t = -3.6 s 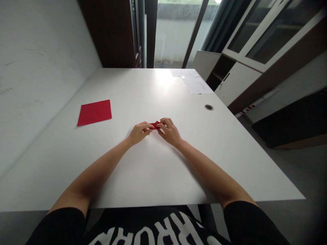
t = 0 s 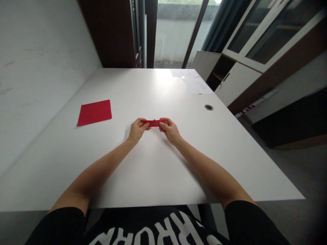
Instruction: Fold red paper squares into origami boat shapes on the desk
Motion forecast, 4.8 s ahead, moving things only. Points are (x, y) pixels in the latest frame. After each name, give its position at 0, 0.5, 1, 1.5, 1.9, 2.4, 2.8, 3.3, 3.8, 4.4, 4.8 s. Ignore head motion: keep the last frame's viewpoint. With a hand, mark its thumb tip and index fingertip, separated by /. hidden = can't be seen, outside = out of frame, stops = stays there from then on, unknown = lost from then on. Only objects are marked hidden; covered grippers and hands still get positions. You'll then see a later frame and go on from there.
left hand: (150, 123)/(147, 121) (153, 126)/(152, 126) (153, 125)/(150, 130) (153, 126)/(150, 131) (152, 125)/(150, 131) (152, 126)/(152, 130) (153, 128)/(152, 131) (154, 130)/(151, 134) (152, 125)/(152, 131) (148, 121)/(148, 127) (151, 124)/(150, 128)
right hand: (160, 123)/(161, 120) (155, 126)/(156, 126) (156, 125)/(156, 129) (159, 122)/(160, 127) (167, 118)/(164, 127) (156, 125)/(157, 129) (156, 126)/(156, 130) (156, 126)/(157, 132) (157, 125)/(158, 132) (162, 121)/(162, 131) (162, 121)/(163, 130)

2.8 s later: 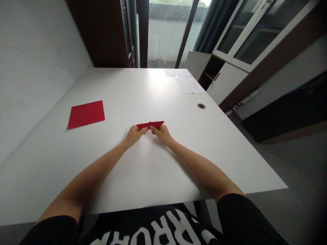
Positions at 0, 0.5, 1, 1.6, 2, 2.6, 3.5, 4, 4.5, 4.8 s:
left hand: (147, 128)/(147, 131) (149, 130)/(146, 135) (147, 126)/(146, 131) (142, 121)/(143, 128) (146, 125)/(145, 128) (140, 121)/(141, 123) (140, 122)/(142, 124) (141, 121)/(143, 122) (139, 119)/(141, 123) (139, 120)/(141, 121)
right hand: (150, 126)/(151, 131) (151, 126)/(152, 132) (152, 125)/(152, 132) (156, 121)/(157, 130) (156, 121)/(157, 129) (155, 124)/(155, 128) (151, 130)/(153, 131) (151, 129)/(153, 131) (150, 130)/(152, 132) (148, 132)/(151, 134)

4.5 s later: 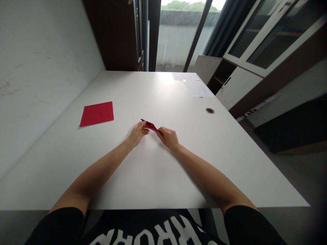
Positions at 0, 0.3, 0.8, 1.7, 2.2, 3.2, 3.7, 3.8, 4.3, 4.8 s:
red origami paper boat: (152, 127) (152, 127) (152, 128) (152, 126) (182, 119) (190, 119) stops
left hand: (146, 121)/(148, 124) (146, 121)/(148, 123) (145, 123)/(150, 122) (150, 124)/(151, 124) (142, 122)/(144, 122) (141, 125)/(142, 127) (113, 121)/(106, 115) (113, 120)/(108, 116) (114, 120)/(110, 117) (106, 118)/(106, 114)
right hand: (156, 132)/(158, 134) (154, 133)/(157, 136) (155, 133)/(157, 135) (158, 130)/(157, 130) (187, 121)/(186, 123) (181, 127)/(179, 128) (153, 131)/(154, 133) (151, 132)/(152, 134) stops

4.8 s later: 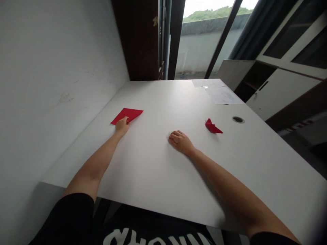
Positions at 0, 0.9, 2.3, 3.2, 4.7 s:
red paper square: (127, 116) (126, 119) (162, 136) (171, 138) (171, 141)
left hand: (129, 122)/(129, 119) (132, 126)/(130, 126) (172, 145)/(172, 143) (159, 141)/(158, 145) (161, 141)/(160, 139)
right hand: (170, 139)/(169, 140) (170, 139)/(169, 140) (176, 141)/(172, 139) (186, 144)/(183, 142) (185, 139)/(187, 142)

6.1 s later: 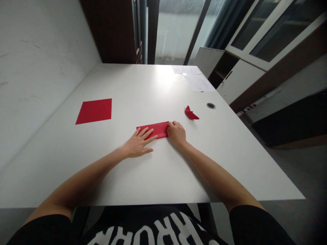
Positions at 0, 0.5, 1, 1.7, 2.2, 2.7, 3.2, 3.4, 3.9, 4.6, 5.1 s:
right hand: (170, 127)/(168, 127) (170, 127)/(169, 127) (170, 127)/(169, 127) (170, 127)/(168, 125) (170, 126)/(169, 125) (170, 125)/(170, 125) (170, 124)/(170, 124) (171, 124)/(170, 123) (164, 139)/(157, 132) (159, 144)/(156, 132) (168, 138)/(165, 128)

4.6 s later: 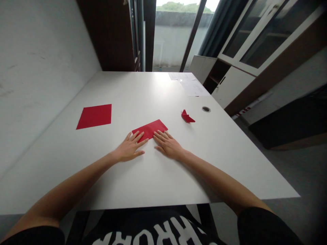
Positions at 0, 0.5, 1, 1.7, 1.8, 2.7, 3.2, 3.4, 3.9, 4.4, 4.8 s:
left hand: (144, 152)/(148, 140) (135, 155)/(140, 144) (140, 153)/(144, 144) (145, 149)/(148, 140) (148, 148)/(150, 138) (140, 151)/(145, 141) (138, 152)/(144, 142) (139, 151)/(145, 141) (128, 132)/(133, 125) (133, 135)/(138, 129) (136, 136)/(140, 132)
right hand: (157, 147)/(154, 135) (166, 141)/(163, 131) (151, 149)/(147, 138) (158, 139)/(155, 129) (156, 142)/(152, 131) (149, 138)/(145, 128) (157, 130)/(158, 120) (166, 124)/(168, 117) (149, 139)/(147, 130) (152, 135)/(148, 132) (154, 135)/(148, 132)

